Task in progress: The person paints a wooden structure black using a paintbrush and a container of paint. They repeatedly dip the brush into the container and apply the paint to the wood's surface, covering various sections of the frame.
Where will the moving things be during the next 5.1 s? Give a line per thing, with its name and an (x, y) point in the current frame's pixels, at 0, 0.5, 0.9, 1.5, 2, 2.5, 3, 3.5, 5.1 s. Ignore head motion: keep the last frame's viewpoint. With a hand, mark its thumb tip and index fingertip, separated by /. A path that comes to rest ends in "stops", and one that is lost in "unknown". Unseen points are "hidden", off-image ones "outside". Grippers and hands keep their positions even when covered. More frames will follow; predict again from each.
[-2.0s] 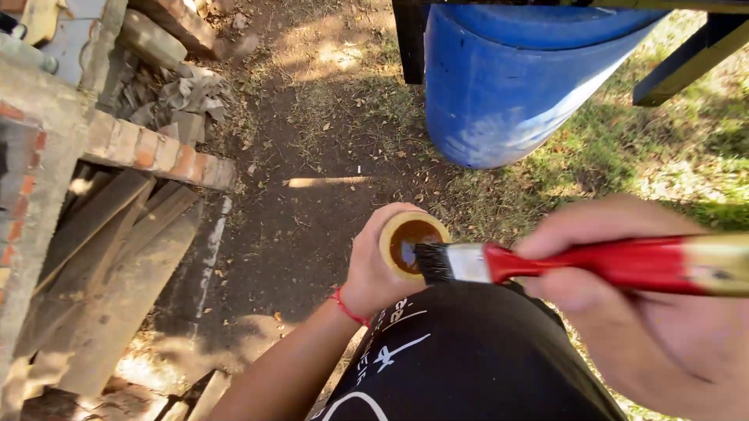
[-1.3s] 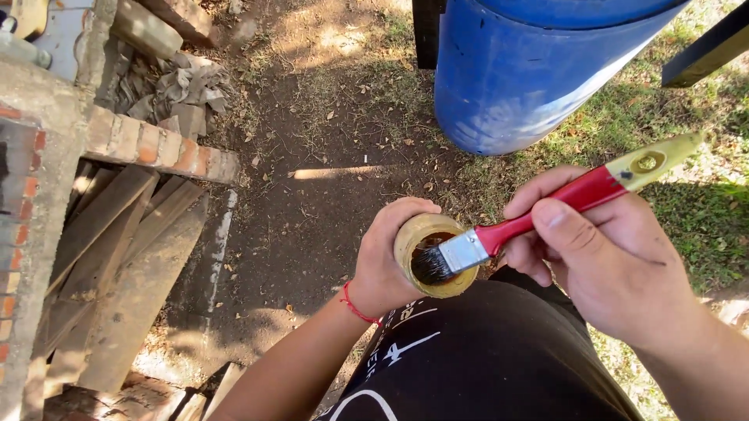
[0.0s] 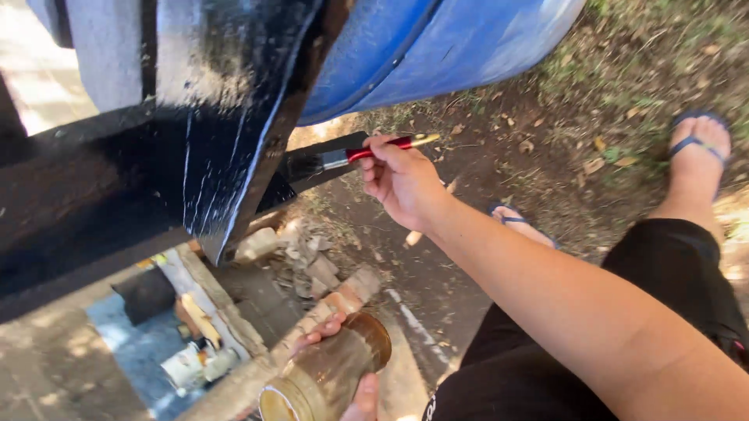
red-handled paintbrush: (363, 153) (362, 133) (359, 137) (344, 154) (365, 152) (347, 161) (361, 170) (375, 145) outside
glass jar of paint: (328, 374) (313, 322) (320, 319) (317, 317) (316, 315) (309, 310) (311, 309) (311, 308) (278, 392)
left hand: (364, 379)/(316, 338) (342, 335)/(304, 303) (341, 339)/(300, 302) (337, 342)/(298, 302) (334, 340)/(295, 299) (329, 334)/(285, 301) (327, 332)/(284, 299) (328, 330)/(284, 298) (312, 394)/(258, 357)
right hand: (373, 148)/(368, 147) (357, 131)/(351, 140) (347, 141)/(342, 142) (334, 157)/(329, 153) (358, 151)/(349, 152) (343, 159)/(337, 166) (350, 164)/(350, 173) (359, 143)/(359, 150) outside

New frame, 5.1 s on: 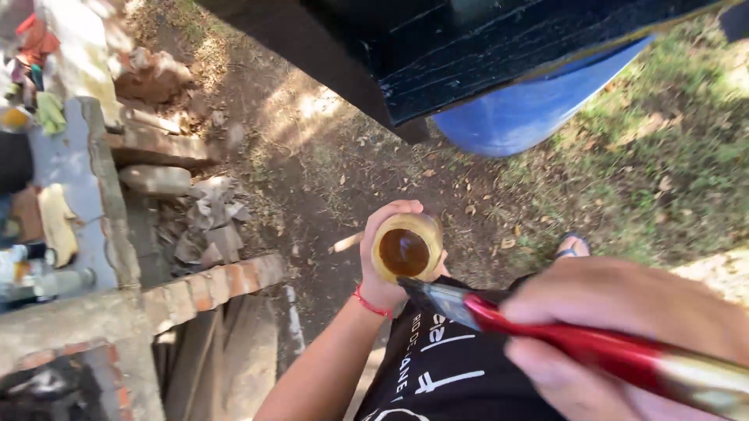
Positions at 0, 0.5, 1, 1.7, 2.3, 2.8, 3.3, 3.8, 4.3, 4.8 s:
red-handled paintbrush: (562, 339) (420, 276) (496, 202) (488, 142) (475, 131) (486, 134) (493, 128) (484, 141) (469, 139) (472, 136)
glass jar of paint: (407, 248) (391, 257) (406, 243) (417, 235) (395, 232) (388, 232) stops
left hand: (443, 256)/(406, 212) (415, 282)/(389, 220) (436, 256)/(402, 206) (453, 246)/(416, 203) (427, 240)/(391, 201) (419, 241)/(388, 204) stops
right hand: (659, 339)/(649, 286) (398, 290)/(396, 274) (477, 211)/(461, 214) (500, 136)/(486, 140) (467, 121)/(463, 128) (469, 153)/(478, 154) (466, 121)/(466, 119) (468, 138)/(468, 142) (453, 138)/(455, 156) (458, 133)/(450, 140)

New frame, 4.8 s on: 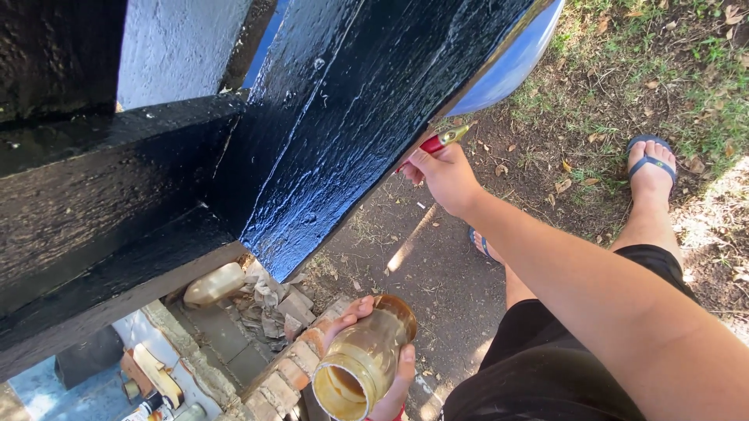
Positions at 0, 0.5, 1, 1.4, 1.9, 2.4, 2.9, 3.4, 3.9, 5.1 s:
red-handled paintbrush: (428, 146) (431, 145) (438, 149) (428, 151) (428, 140) (439, 166) (426, 168) (437, 156) (439, 150) (413, 153)
left hand: (407, 348)/(353, 315) (409, 345)/(352, 313) (409, 352)/(353, 315) (401, 350)/(348, 322) (403, 348)/(353, 320) (402, 351)/(349, 319) (398, 364)/(347, 329) (410, 358)/(356, 324) (414, 355)/(357, 321) (422, 348)/(367, 316)
right hand: (410, 152)/(405, 166) (428, 141)/(423, 153) (433, 146)/(429, 153) (415, 158)/(414, 168) (406, 143)/(409, 170) (426, 170)/(414, 171) (423, 165)/(410, 171) (434, 150)/(422, 156) (414, 147)/(428, 157) (399, 146)/(398, 152)

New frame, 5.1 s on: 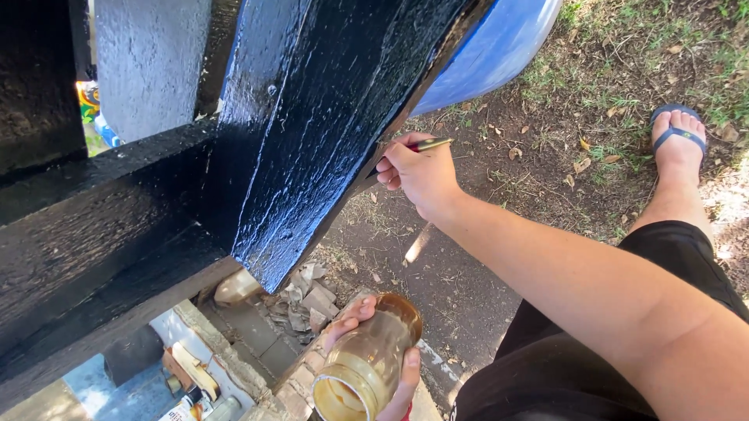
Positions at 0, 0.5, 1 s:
red-handled paintbrush: (401, 153) (399, 149) (394, 139)

